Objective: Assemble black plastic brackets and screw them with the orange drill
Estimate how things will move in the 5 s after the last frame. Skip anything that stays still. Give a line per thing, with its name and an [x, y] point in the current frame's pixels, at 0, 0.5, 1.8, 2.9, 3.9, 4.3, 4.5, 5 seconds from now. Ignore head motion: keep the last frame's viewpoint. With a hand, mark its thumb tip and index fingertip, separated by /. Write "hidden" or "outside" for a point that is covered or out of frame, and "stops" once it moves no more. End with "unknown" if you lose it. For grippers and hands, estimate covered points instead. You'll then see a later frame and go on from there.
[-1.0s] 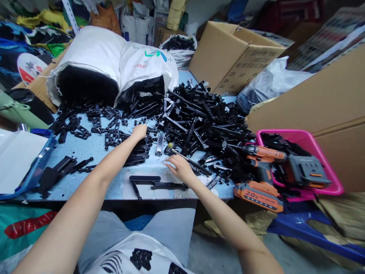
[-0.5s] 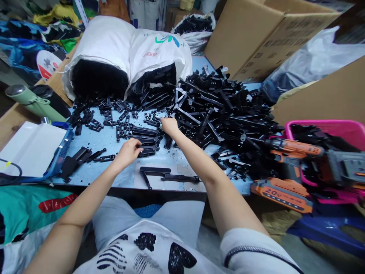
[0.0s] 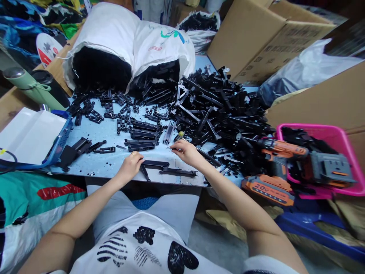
black hinged bracket: [161, 168] [159, 167] [148, 162] [145, 151] stops
black hinged bracket: hidden hidden hidden [163, 120] [164, 168] [163, 163] [163, 160] [159, 169]
short black plastic link: hidden hidden hidden [154, 164] [152, 160] [153, 157] [154, 154] hidden
left hand: [142, 159]/[144, 159] [143, 165]/[146, 160] [156, 170]/[155, 157] [152, 169]/[156, 164] [154, 163]/[158, 154] [153, 164]/[157, 153] [154, 161]/[158, 150] [150, 168]/[155, 156]
right hand: [172, 150]/[169, 149] [171, 162]/[168, 164] [153, 126]/[152, 123] [167, 129]/[165, 127] [164, 162]/[159, 150] [162, 168]/[159, 152] [160, 166]/[159, 150] [174, 133]/[175, 124]

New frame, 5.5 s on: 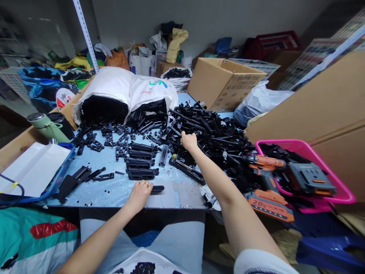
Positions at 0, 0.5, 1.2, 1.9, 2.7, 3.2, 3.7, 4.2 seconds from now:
black hinged bracket: [153, 189] [154, 186] [163, 196] [166, 189] [161, 186] stops
long black plastic arm: [177, 132] [150, 163] hidden hidden [177, 192] [177, 192] [169, 192] hidden
left hand: [147, 189]/[153, 185] [156, 176]/[158, 175] [165, 201]/[161, 186] [166, 178]/[165, 169] [144, 155]/[142, 154] [139, 180]/[140, 181] [141, 186]/[142, 183] [159, 196]/[160, 184]
right hand: [183, 138]/[184, 135] [157, 191]/[152, 185] [170, 200]/[173, 195] [171, 192]/[173, 188] [159, 148]/[159, 147] [160, 157]/[162, 156] [166, 179]/[165, 181] [166, 191]/[163, 183]

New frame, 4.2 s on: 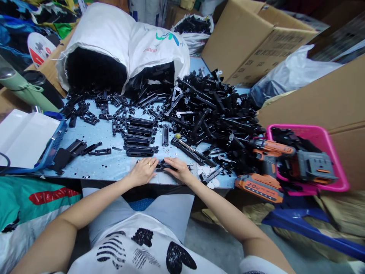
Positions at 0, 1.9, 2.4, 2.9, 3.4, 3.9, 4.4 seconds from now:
orange cordless drill: [267, 167] hidden [270, 168] [251, 166] [266, 138] [156, 108] hidden
left hand: [158, 174]/[160, 162] [156, 129]/[144, 122] [155, 134]/[147, 126] unknown

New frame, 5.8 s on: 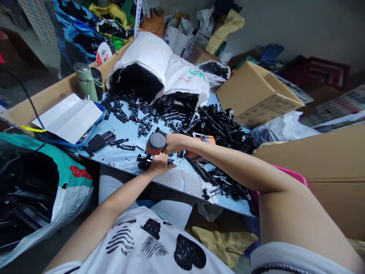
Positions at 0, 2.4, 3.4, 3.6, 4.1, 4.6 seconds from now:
orange cordless drill: [177, 146] [205, 153] [210, 182] [245, 197] [258, 187] [258, 189]
left hand: [177, 165]/[169, 154] [165, 172]/[164, 155] [162, 170]/[163, 155] [163, 170]/[164, 155] [165, 170]/[165, 156] [151, 166]/[150, 157]
right hand: [168, 154]/[169, 152] [193, 158]/[193, 156] [200, 184]/[196, 177] [229, 190]/[225, 182] [251, 174]/[253, 175] unknown

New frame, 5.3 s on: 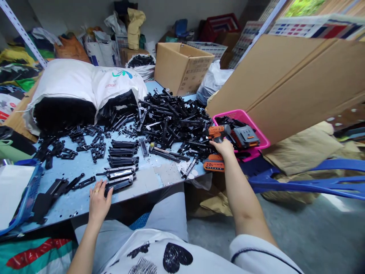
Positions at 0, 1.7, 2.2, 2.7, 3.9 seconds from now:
orange cordless drill: [217, 147] hidden hidden hidden [215, 132]
bunch of assembled black brackets: [122, 164] [130, 177] outside hidden hidden
left hand: [111, 189]/[107, 181] [110, 192]/[117, 190] outside unknown
right hand: [210, 142]/[218, 142] [126, 174]/[127, 173] outside [33, 258]/[34, 227] [147, 180]/[150, 171]

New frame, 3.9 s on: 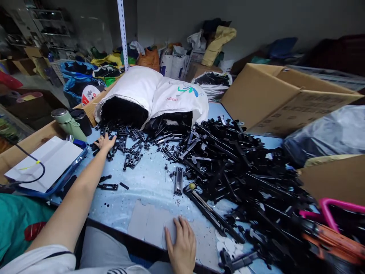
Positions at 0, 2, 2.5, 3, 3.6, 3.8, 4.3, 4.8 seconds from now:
black plastic channel piece: hidden hidden hidden hidden [161, 159] [158, 160] [159, 167] [167, 220]
right hand: [167, 230]/[175, 219] [187, 109]/[187, 115] [167, 118]/[171, 118] [153, 123]/[160, 123] [161, 155]/[165, 153] [153, 164]/[161, 161] [159, 177]/[161, 166] [170, 230]/[166, 217]

